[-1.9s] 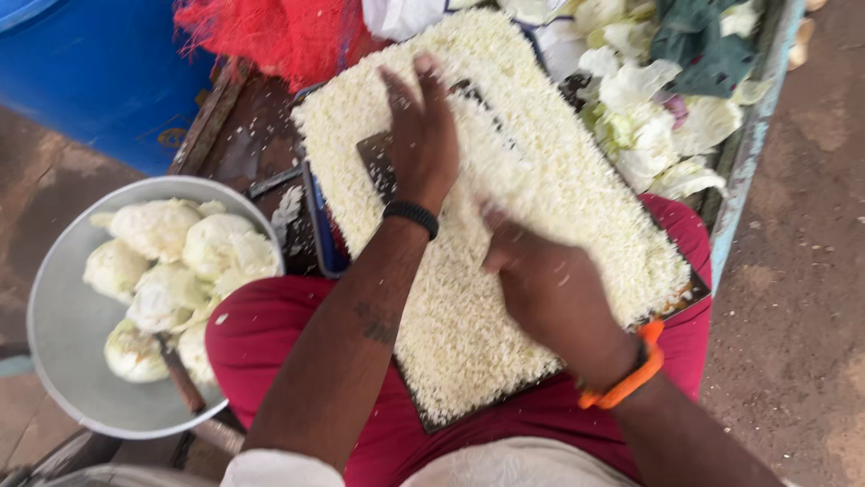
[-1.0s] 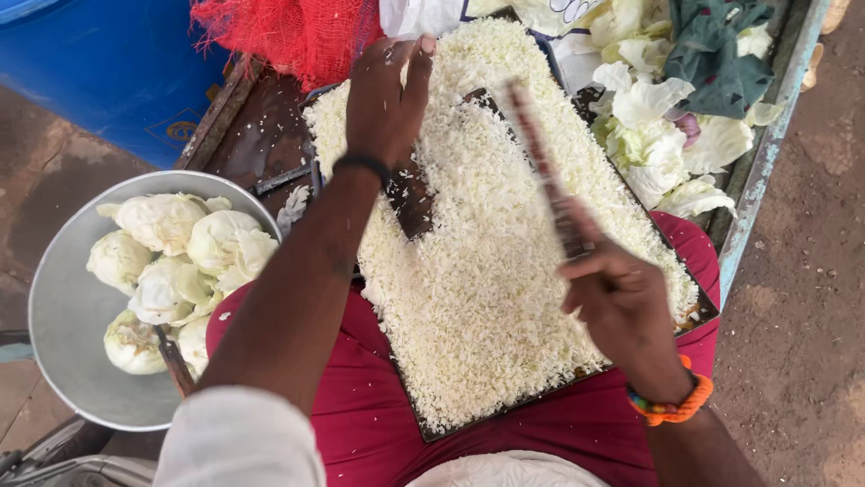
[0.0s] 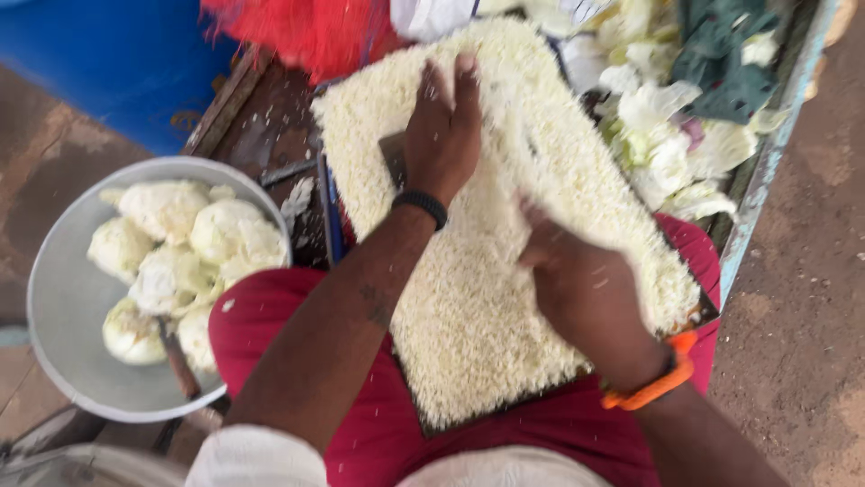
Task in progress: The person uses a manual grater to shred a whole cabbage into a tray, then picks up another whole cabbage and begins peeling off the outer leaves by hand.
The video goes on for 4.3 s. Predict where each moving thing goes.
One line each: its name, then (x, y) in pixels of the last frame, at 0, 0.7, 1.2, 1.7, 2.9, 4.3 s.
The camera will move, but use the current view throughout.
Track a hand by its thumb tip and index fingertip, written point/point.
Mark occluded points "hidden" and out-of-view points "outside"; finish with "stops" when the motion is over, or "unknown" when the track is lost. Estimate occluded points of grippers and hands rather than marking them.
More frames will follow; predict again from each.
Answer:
long rusty chopping knife: (516, 189) (493, 193) (484, 200) (586, 165) (515, 177) (579, 172)
left hand: (470, 68)/(424, 64) (449, 63)/(412, 60) (439, 67)/(393, 49) (511, 18)/(485, 26) (486, 72)/(426, 68) (488, 260)/(461, 150)
right hand: (536, 252)/(525, 260) (520, 272)/(511, 276) (513, 283)/(499, 285) (598, 278)/(588, 281) (538, 241)/(532, 253) (596, 279)/(588, 280)

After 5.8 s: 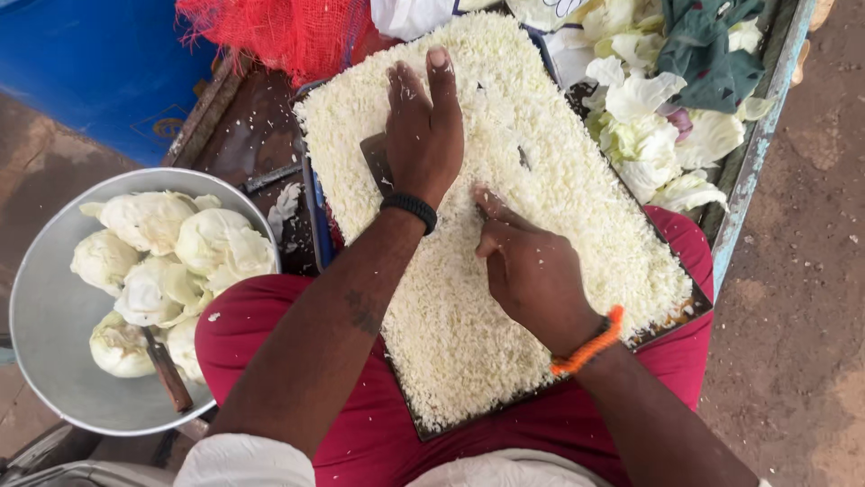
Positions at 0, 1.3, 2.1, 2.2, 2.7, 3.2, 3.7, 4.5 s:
long rusty chopping knife: (476, 187) (555, 169) (505, 179) (487, 183) (464, 189) (440, 197) (584, 187) (489, 185)
left hand: (443, 66)/(396, 68) (409, 25)/(409, 58) (441, 60)/(407, 59) (445, 58)/(405, 61) (427, 61)/(392, 58) (401, 69)/(373, 45) (420, 40)/(407, 63) (442, 61)/(399, 58)
right hand: (501, 253)/(494, 260) (568, 275)/(566, 281) (523, 251)/(516, 266) (517, 243)/(507, 258) (493, 259)/(483, 264) (475, 265)/(464, 271) (576, 268)/(571, 271) (519, 255)/(512, 267)

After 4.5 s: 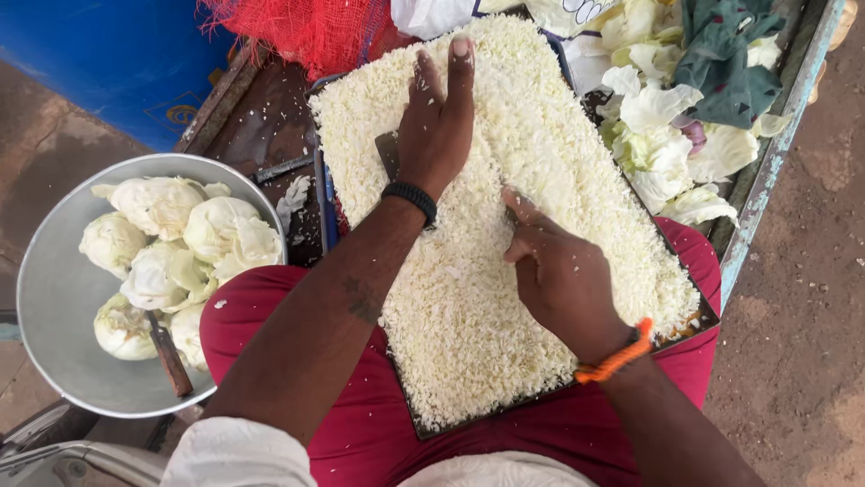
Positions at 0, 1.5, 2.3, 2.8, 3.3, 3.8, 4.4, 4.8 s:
long rusty chopping knife: (504, 187) (579, 185) (501, 177) (473, 189) (560, 180) (512, 184) (474, 200) (463, 198)
left hand: (463, 62)/(418, 59) (536, 221)/(527, 132) (468, 62)/(411, 63) (436, 47)/(398, 44) (437, 31)/(428, 65) (469, 71)/(423, 65) (449, 56)/(407, 56) (432, 61)/(402, 43)
right hand: (531, 257)/(523, 269) (589, 275)/(580, 277) (532, 251)/(516, 240) (497, 252)/(489, 253) (563, 270)/(559, 269) (542, 259)/(533, 268) (505, 271)/(498, 281) (491, 267)/(483, 270)

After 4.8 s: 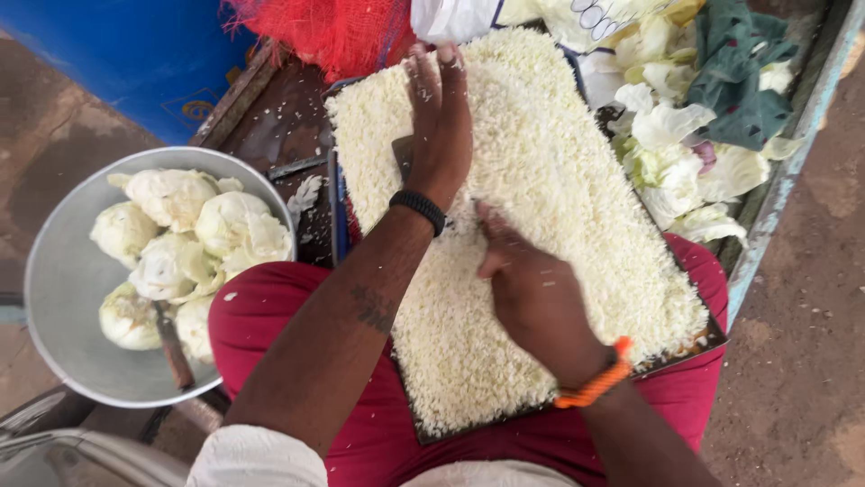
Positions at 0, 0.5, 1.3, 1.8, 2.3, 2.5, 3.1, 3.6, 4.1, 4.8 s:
long rusty chopping knife: (476, 196) (653, 192) (679, 210) (681, 215) (681, 214) (687, 213) (698, 208) (690, 209) (680, 217) (676, 212)
left hand: (452, 60)/(420, 41) (542, 197)/(532, 131) (515, 66)/(481, 9) (539, 232)/(537, 133) (575, 237)/(577, 142) (536, 269)/(539, 157) (602, 318)/(584, 198) (527, 222)/(482, 112) (545, 114)/(491, 30) (570, 263)/(559, 143)
right hand: (501, 266)/(493, 268) (643, 291)/(634, 291) (649, 303)/(644, 314) (650, 302)/(645, 311) (656, 302)/(648, 311) (656, 302)/(648, 309) (662, 302)/(652, 309) (657, 300)/(648, 307) (654, 304)/(646, 309) (647, 299)/(639, 305)

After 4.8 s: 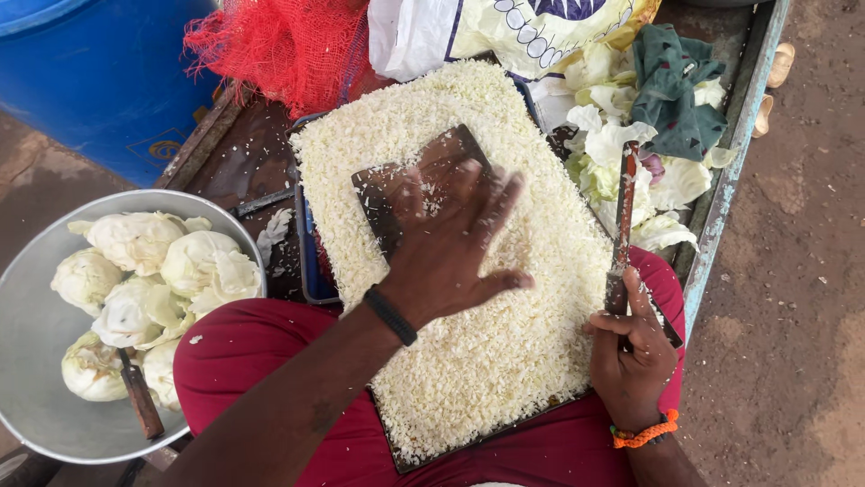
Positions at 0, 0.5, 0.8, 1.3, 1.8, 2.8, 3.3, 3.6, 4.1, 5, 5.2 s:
long rusty chopping knife: (623, 233) (623, 235) (622, 235) (621, 239) (619, 238) (615, 238) (612, 240) (612, 239) (611, 239) (610, 247) (602, 243)
left hand: (529, 286)/(510, 176) (510, 267)/(470, 177) (509, 269)/(471, 178) (510, 272)/(471, 183) (511, 272)/(471, 183) (511, 269)/(472, 180) (508, 271)/(469, 183) (508, 271)/(470, 184) (508, 271)/(470, 182) (548, 391)/(540, 272) (509, 311)/(456, 202)
right hand: (607, 315)/(600, 321) (607, 316)/(601, 322) (607, 319)/(599, 323) (609, 320)/(600, 326) (608, 322)/(601, 326) (602, 321)/(597, 327) (598, 322)/(596, 329) (598, 323)/(596, 330) (596, 320)/(594, 327) (606, 335)/(599, 342) (594, 343)/(589, 353)

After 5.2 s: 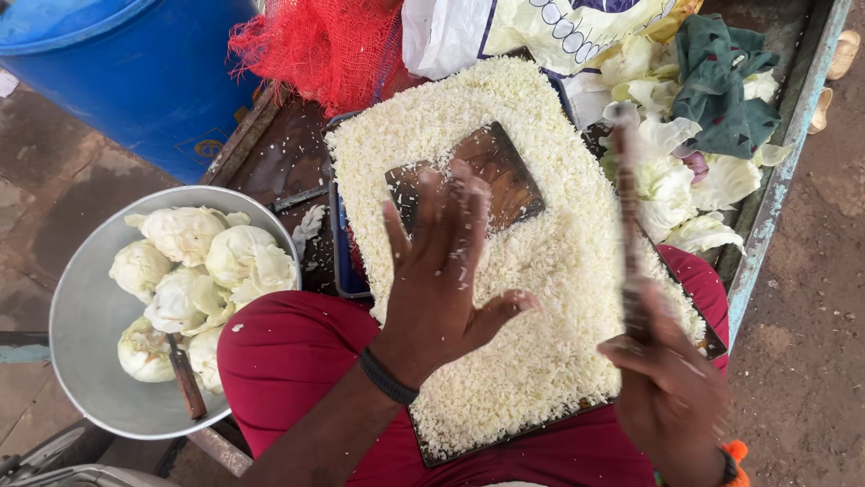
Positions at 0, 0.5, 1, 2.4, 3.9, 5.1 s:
long rusty chopping knife: (630, 233) (581, 250) (565, 258) (615, 267) (613, 254) (605, 255)
small wooden-handled knife: (184, 375) (184, 375) (184, 375) (184, 375) (184, 375) (163, 351)
left hand: (529, 301)/(476, 190) (486, 243)/(422, 163) (554, 373)/(517, 283) (247, 280)/(241, 232) (99, 266)/(92, 274) (136, 346)/(134, 359)
right hand: (619, 337)/(613, 346) (606, 351)/(595, 354) (611, 350)/(599, 351) (616, 345)/(612, 353) (618, 338)/(617, 347) (609, 338)/(610, 346)

